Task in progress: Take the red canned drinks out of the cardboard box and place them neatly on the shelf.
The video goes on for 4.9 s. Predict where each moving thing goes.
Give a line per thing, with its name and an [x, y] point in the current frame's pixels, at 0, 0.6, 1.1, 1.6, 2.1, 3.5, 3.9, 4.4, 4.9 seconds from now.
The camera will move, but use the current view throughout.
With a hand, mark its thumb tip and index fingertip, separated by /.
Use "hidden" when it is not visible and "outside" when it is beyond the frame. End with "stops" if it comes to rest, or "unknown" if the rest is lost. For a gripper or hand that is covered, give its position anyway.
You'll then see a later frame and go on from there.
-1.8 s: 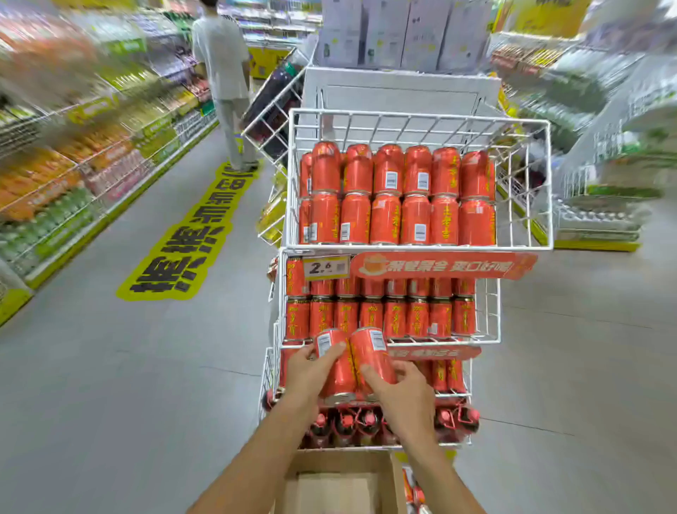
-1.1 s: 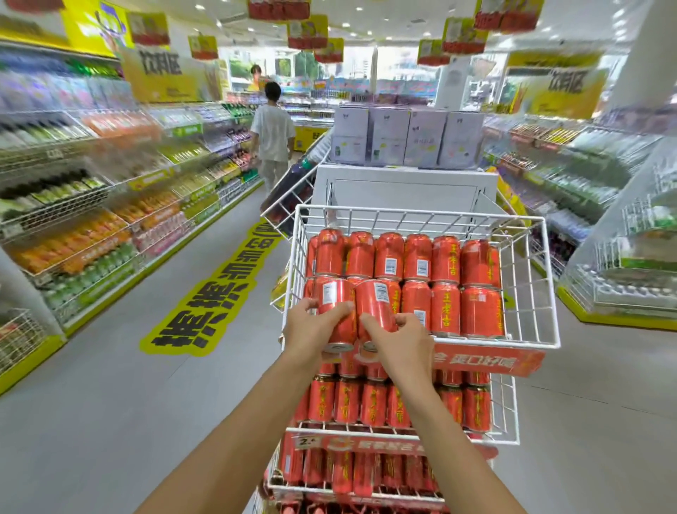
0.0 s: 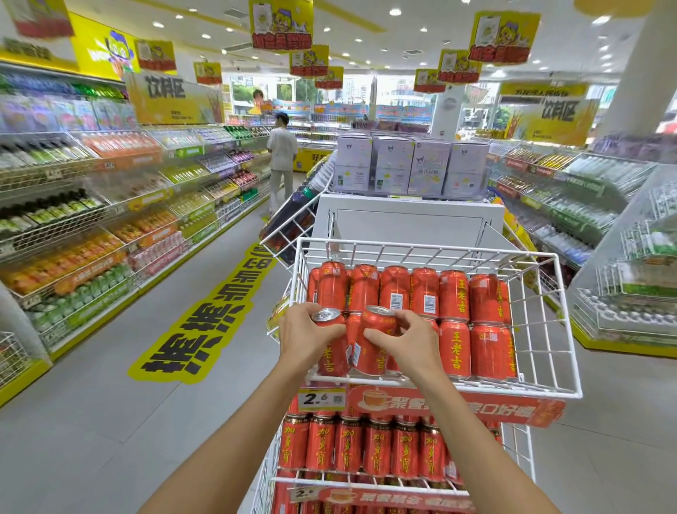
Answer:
red drink can: [330, 341] [339, 341] stops
left hand: [347, 326]/[328, 324] [351, 318]/[329, 305] [355, 313]/[338, 312] [353, 317]/[340, 320] [358, 407]/[337, 387] outside outside outside outside
right hand: [365, 331]/[386, 312] [364, 325]/[387, 312] [371, 324]/[378, 326] [371, 325]/[381, 334] [369, 389]/[386, 359] outside outside outside outside

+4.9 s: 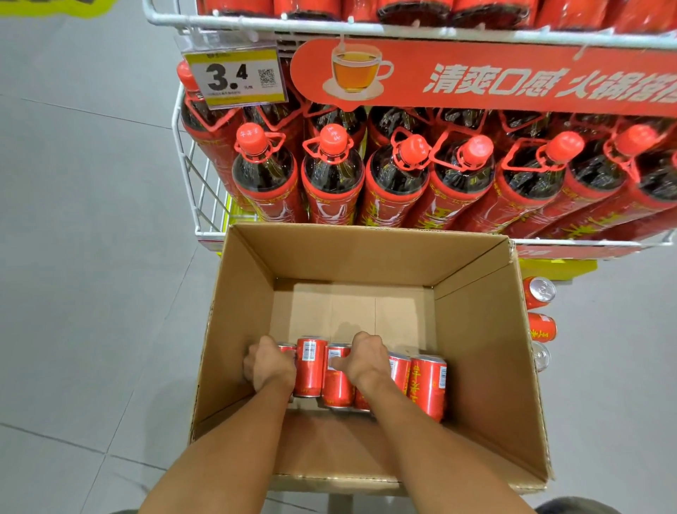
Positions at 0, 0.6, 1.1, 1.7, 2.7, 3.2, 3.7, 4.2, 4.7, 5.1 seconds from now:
red drink can: [284, 366] [298, 311] [297, 313] [322, 297] hidden hidden hidden hidden hidden hidden
red drink can: [340, 375] [353, 315] [354, 317] [358, 301] hidden hidden hidden hidden hidden hidden
red drink can: [309, 367] [323, 305] [319, 302] [361, 364] stops
left hand: [289, 355]/[273, 355] [303, 294]/[290, 299] [303, 302]/[294, 302] [326, 282]/[312, 282] unknown
right hand: [330, 358]/[352, 348] [349, 299]/[368, 308] [343, 304]/[366, 314] [351, 284]/[366, 303] unknown

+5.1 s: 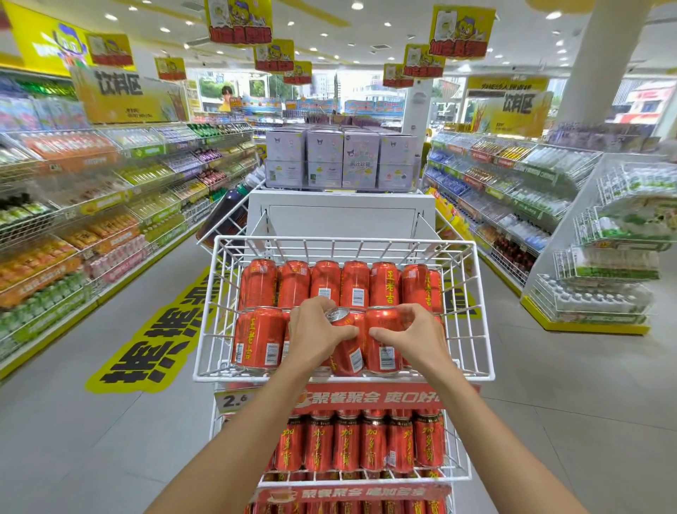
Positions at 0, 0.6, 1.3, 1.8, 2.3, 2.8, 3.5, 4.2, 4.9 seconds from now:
left hand: [361, 327]/[334, 307] [356, 318]/[342, 319] [359, 321]/[338, 324] [340, 359]/[316, 346] outside/[293, 485] outside outside outside outside
right hand: [370, 329]/[397, 307] [363, 324]/[382, 315] [364, 326]/[375, 320] [366, 341]/[385, 312] outside/[367, 457] outside outside outside outside

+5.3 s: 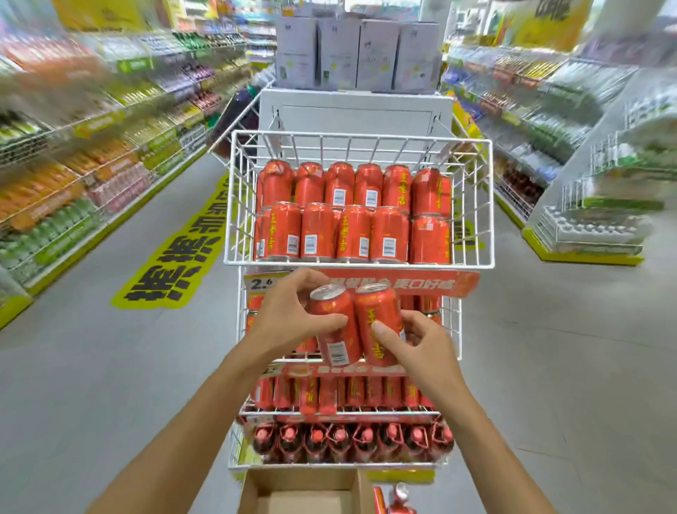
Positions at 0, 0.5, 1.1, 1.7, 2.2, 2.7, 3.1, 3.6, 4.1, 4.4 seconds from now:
red drink can: [335, 324] [415, 228] [422, 230] stops
red drink can: [380, 322] [455, 224] [452, 232] stops
left hand: [344, 322]/[331, 288] [432, 219]/[410, 200] [439, 219]/[417, 216] [436, 223]/[408, 221] [440, 223]/[412, 219] [439, 223]/[413, 221] [439, 210]/[410, 216] [414, 243]/[381, 235] [363, 337]/[328, 318] [329, 394]/[299, 373]
right hand: [376, 326]/[382, 316] [450, 216]/[451, 222] [446, 225]/[452, 238] [441, 227]/[442, 235] [444, 229]/[464, 234] [444, 228]/[457, 237] [450, 230]/[461, 242] [432, 236]/[446, 220] [396, 331]/[418, 288] [343, 392]/[363, 344]

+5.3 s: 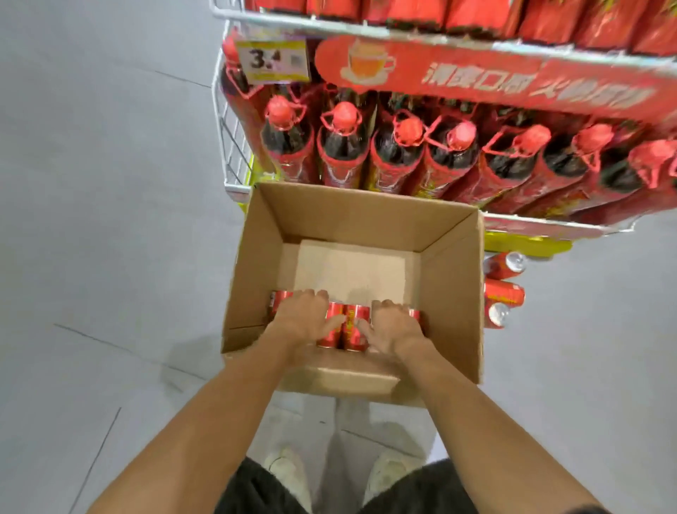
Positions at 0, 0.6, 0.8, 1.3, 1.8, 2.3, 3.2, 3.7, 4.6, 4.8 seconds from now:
red drink can: [330, 324] [330, 324] [330, 319] [348, 242] hidden hidden hidden hidden hidden hidden
red drink can: [355, 327] [355, 327] [356, 324] [424, 262] hidden hidden hidden hidden hidden hidden
left hand: [341, 316]/[319, 307] [342, 305]/[325, 302] [344, 303]/[328, 300] [378, 217]/[345, 224] unknown
right hand: [358, 318]/[377, 314] [346, 307]/[364, 309] [348, 306]/[365, 307] [392, 215]/[439, 255] unknown

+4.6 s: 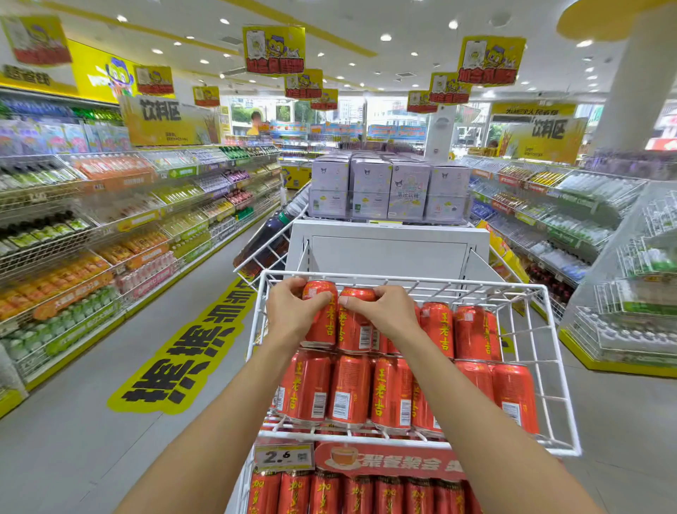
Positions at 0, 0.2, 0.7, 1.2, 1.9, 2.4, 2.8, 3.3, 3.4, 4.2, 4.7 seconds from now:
left hand: [330, 294]/[309, 283] [324, 300]/[306, 291] [333, 301]/[313, 291] [322, 300]/[304, 292] [336, 300]/[316, 294] [337, 328]/[313, 330] [367, 475]/[346, 426] outside outside outside outside
right hand: [340, 298]/[360, 310] [333, 297]/[354, 303] [345, 297]/[365, 310] [335, 298]/[351, 311] [344, 297]/[366, 309] [354, 312]/[377, 316] [375, 451]/[389, 383] outside outside outside outside

